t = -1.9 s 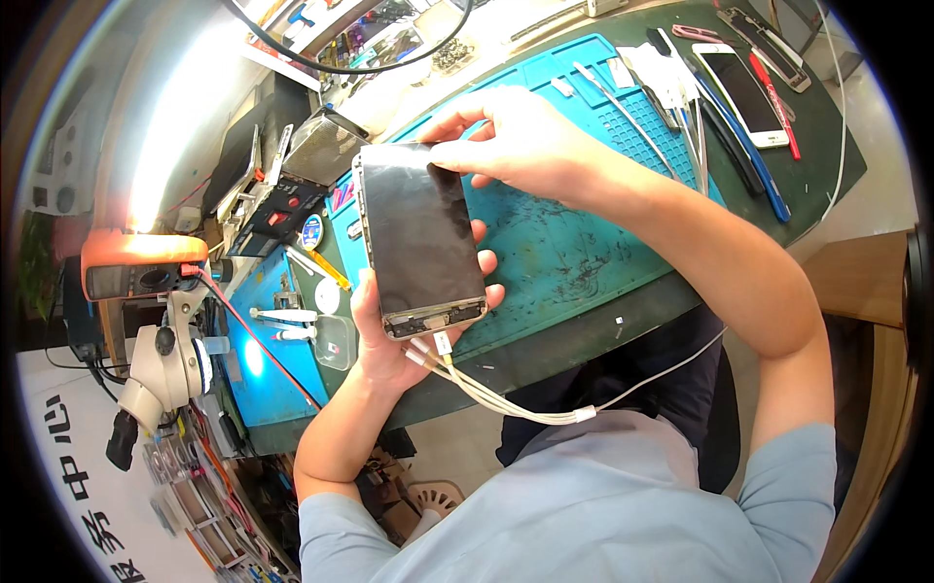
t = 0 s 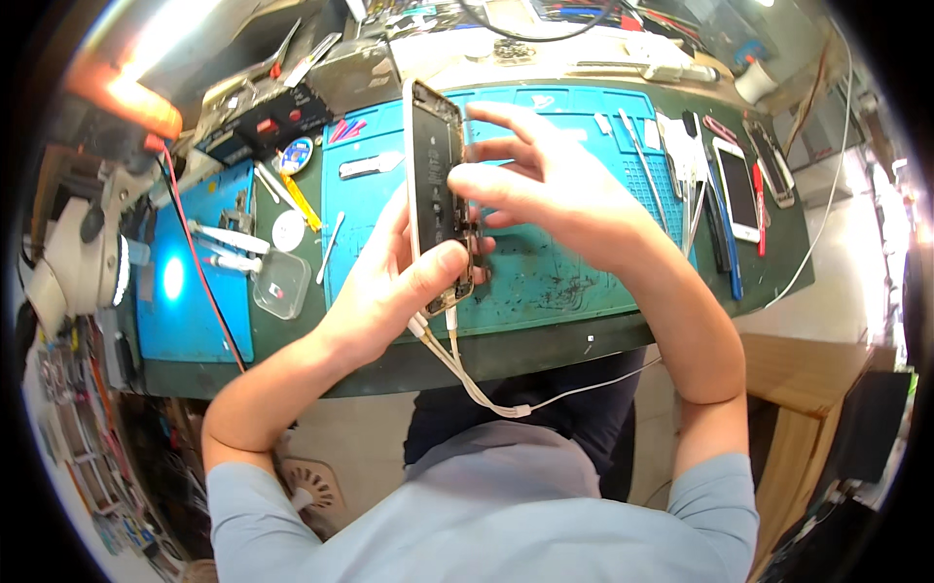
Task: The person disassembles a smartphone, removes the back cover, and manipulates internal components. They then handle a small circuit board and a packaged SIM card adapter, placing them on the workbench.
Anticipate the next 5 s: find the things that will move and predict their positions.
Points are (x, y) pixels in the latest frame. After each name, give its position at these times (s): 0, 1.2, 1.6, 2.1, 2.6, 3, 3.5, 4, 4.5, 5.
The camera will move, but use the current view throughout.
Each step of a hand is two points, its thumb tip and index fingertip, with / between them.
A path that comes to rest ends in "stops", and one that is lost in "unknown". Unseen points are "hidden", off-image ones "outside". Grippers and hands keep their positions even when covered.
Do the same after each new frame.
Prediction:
opened gold smartphone body: (433, 197) (399, 167) (385, 163) (389, 172) (397, 174) (413, 179) (435, 194) (436, 199) (442, 198) (432, 195)
black phone display panel: (467, 197) (501, 154) (502, 154) (493, 173) (492, 176) (489, 176) (483, 185) (447, 187) (444, 198) (432, 197)
left hand: (460, 243)/(457, 175) (455, 301)/(405, 147) (419, 275)/(410, 149) (395, 227)/(433, 146) (401, 207)/(435, 153) (437, 240)/(430, 148) (431, 248)/(445, 178) (362, 214)/(470, 206) (356, 205)/(475, 194) (339, 200)/(470, 186)
right hand: (462, 183)/(469, 117) (530, 114)/(493, 86) (531, 102)/(486, 93) (529, 107)/(458, 119) (536, 114)/(463, 130) (493, 127)/(463, 116) (499, 136)/(476, 95) (470, 161)/(483, 102) (491, 149)/(485, 104) (519, 122)/(511, 81)

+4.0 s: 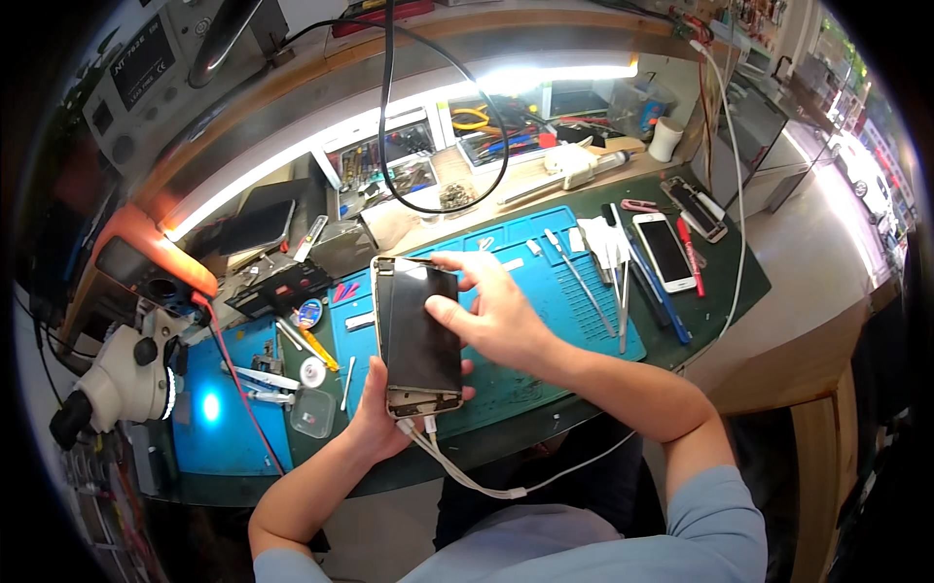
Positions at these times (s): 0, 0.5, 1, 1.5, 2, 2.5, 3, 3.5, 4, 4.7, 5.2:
opened gold smartphone body: (417, 338) (424, 336) (417, 334) (405, 330) (423, 342) (426, 335) (432, 337) (491, 371) (482, 380) stops
black phone display panel: (423, 328) (427, 335) (419, 335) (405, 334) (422, 347) (426, 340) (431, 342) (490, 370) (481, 380) stops
white multi-head charging cable: (474, 485) (473, 484) (467, 479) (455, 480) (462, 482) (470, 486) (470, 485) (560, 490) stops
left hand: (368, 356)/(444, 337) (363, 350)/(446, 328) (351, 348)/(440, 324) (337, 332)/(432, 323) (353, 344)/(452, 337) (365, 338)/(450, 328) (371, 337)/(454, 330) (365, 333)/(398, 308) (314, 313)/(325, 279) (279, 291)/(279, 272) (330, 318)/(336, 312)
right hand: (435, 307)/(437, 259) (446, 296)/(436, 264) (461, 272)/(450, 242) (452, 291)/(420, 244) (466, 300)/(430, 256) (470, 290)/(429, 251) (468, 259)/(437, 264) (474, 287)/(485, 310) (488, 272)/(502, 293) (510, 244)/(480, 223) (501, 250)/(475, 229)

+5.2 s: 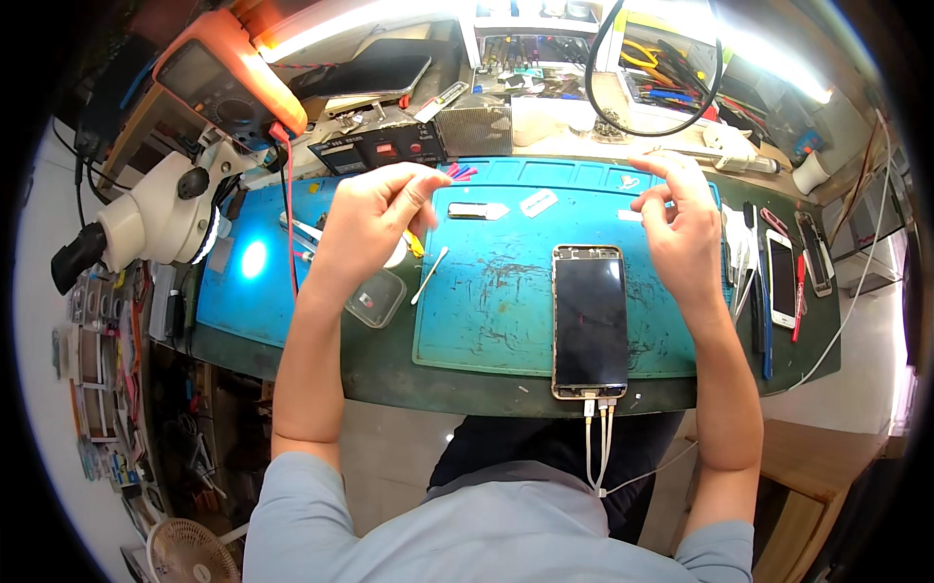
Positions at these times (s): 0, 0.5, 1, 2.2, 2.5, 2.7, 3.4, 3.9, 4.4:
white desoldering wick spool: (397, 252) (397, 252) (397, 252) (415, 222) (472, 269) (477, 272) (491, 280) (482, 279) (497, 285)
white cotton swab: (429, 274) (428, 284) (440, 243) stops
left hand: (437, 196)/(445, 191) (451, 256)/(432, 250) (404, 204)/(390, 204) (447, 220)/(446, 210) (494, 260)/(501, 253) (499, 272)/(512, 272) (523, 289)/(525, 272) (517, 283)/(523, 286) (508, 261)/(515, 272)
right hand: (654, 198)/(637, 164) (651, 196)/(634, 162) (651, 194)/(633, 163) (604, 213)/(594, 196) (546, 276)/(548, 260) (553, 282)/(552, 272) (553, 277)/(555, 273) (555, 277)/(550, 288) (560, 254)/(547, 268)

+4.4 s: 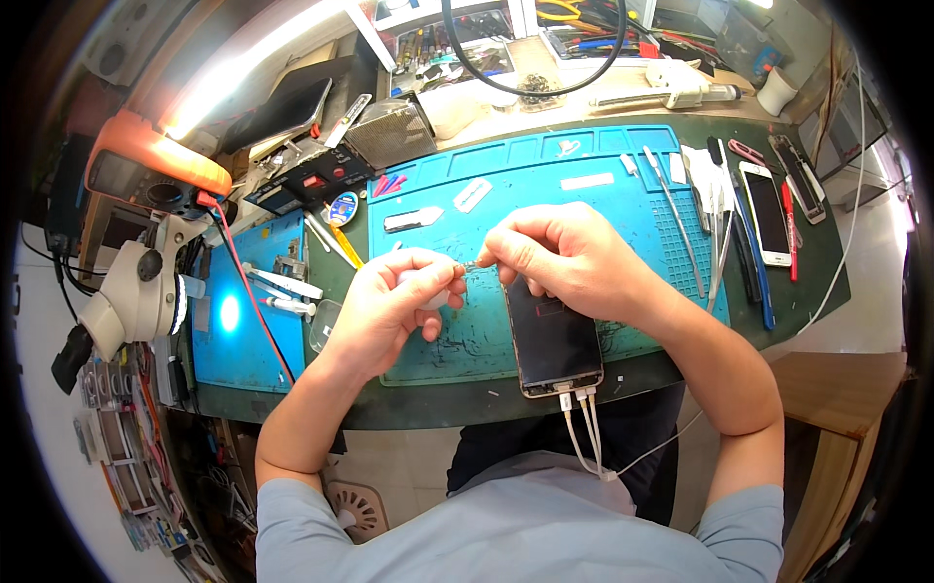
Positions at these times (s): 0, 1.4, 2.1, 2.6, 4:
white desoldering wick spool: (433, 297) (395, 281) (412, 287) (425, 299) hidden
left hand: (442, 268)/(458, 276) (428, 271)/(430, 272) (451, 277)/(452, 275) (460, 293)/(460, 287) (459, 336)/(469, 333)
right hand: (493, 249)/(488, 265) (610, 199)/(591, 164) (734, 182)/(741, 177) (611, 29)/(636, 34) (628, 311)/(669, 258)

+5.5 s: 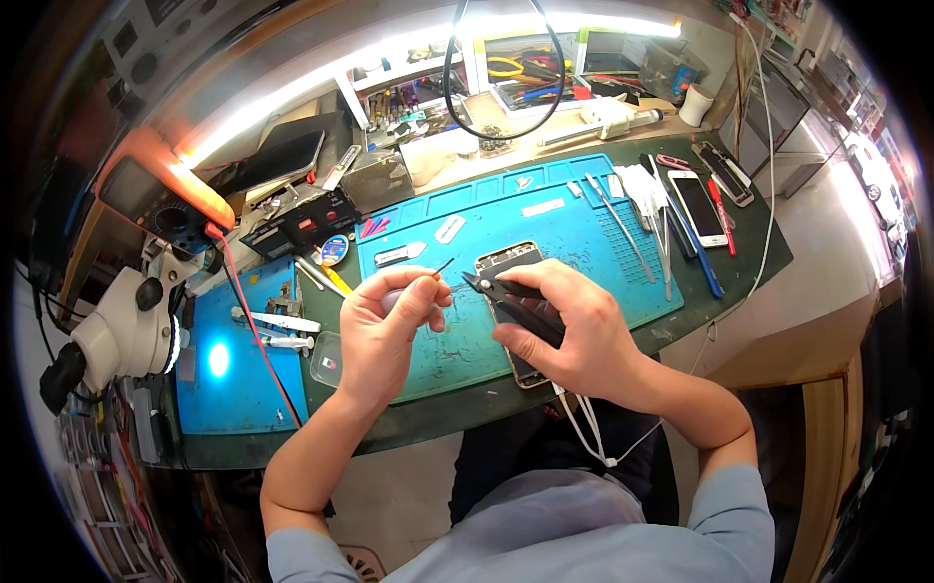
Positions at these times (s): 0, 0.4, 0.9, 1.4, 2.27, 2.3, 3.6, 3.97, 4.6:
white desoldering wick spool: (394, 300) (398, 302) (397, 303) (433, 324) hidden hidden (376, 274) stops
black flush cutters: (514, 302) (494, 299) (493, 302) (508, 311) (598, 239) stops
left hand: (424, 285)/(436, 280) (428, 288)/(439, 279) (431, 289)/(440, 283) (444, 290)/(459, 286) (402, 282)/(397, 277) (401, 286)/(395, 282) (442, 297)/(452, 297) (437, 293)/(454, 299) (440, 294)/(453, 288)
right hand: (499, 334)/(510, 281) (482, 335)/(492, 281) (480, 333)/(490, 287) (488, 338)/(506, 293) (592, 255)/(607, 218) (596, 255)/(610, 218) (466, 283)/(465, 291) (463, 288)/(462, 290) (471, 278)/(478, 277)

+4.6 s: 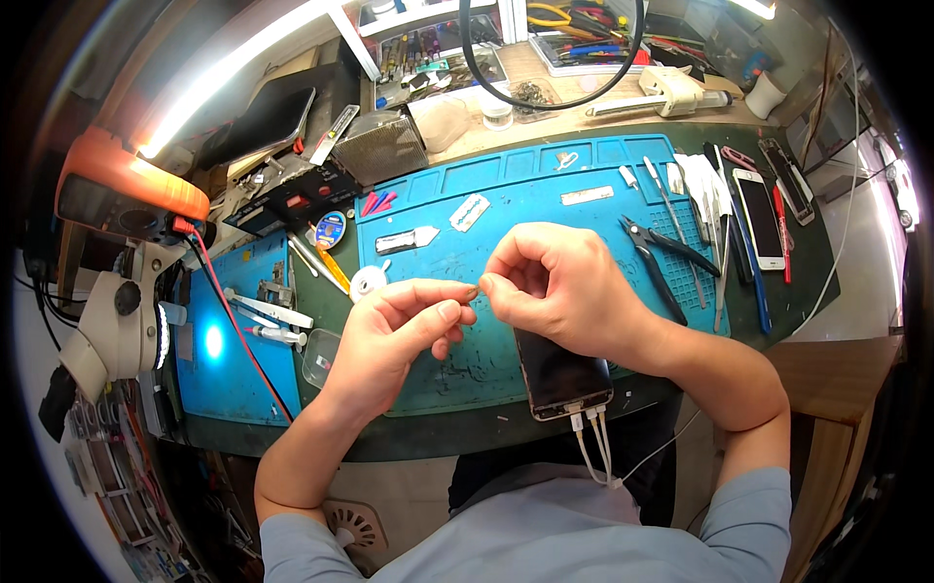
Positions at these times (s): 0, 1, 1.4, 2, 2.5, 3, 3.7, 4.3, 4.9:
short piece of copper wick: (479, 289) (461, 295) (461, 295) (464, 302) (458, 311) (465, 301) stops
left hand: (450, 306)/(468, 293) (442, 302)/(456, 306) (443, 304)/(455, 300) (454, 315)/(450, 303) (449, 312)/(443, 307) (451, 310)/(451, 301) (457, 315)/(449, 308) (467, 322)/(455, 305) (458, 305)/(439, 297)
right hand: (490, 287)/(500, 283) (482, 297)/(483, 287) (483, 297)/(487, 288) (483, 305)/(489, 298) (477, 322)/(492, 314) (481, 300)/(487, 290) (483, 303)/(491, 294) (482, 311)/(490, 302) (481, 307)/(471, 298)

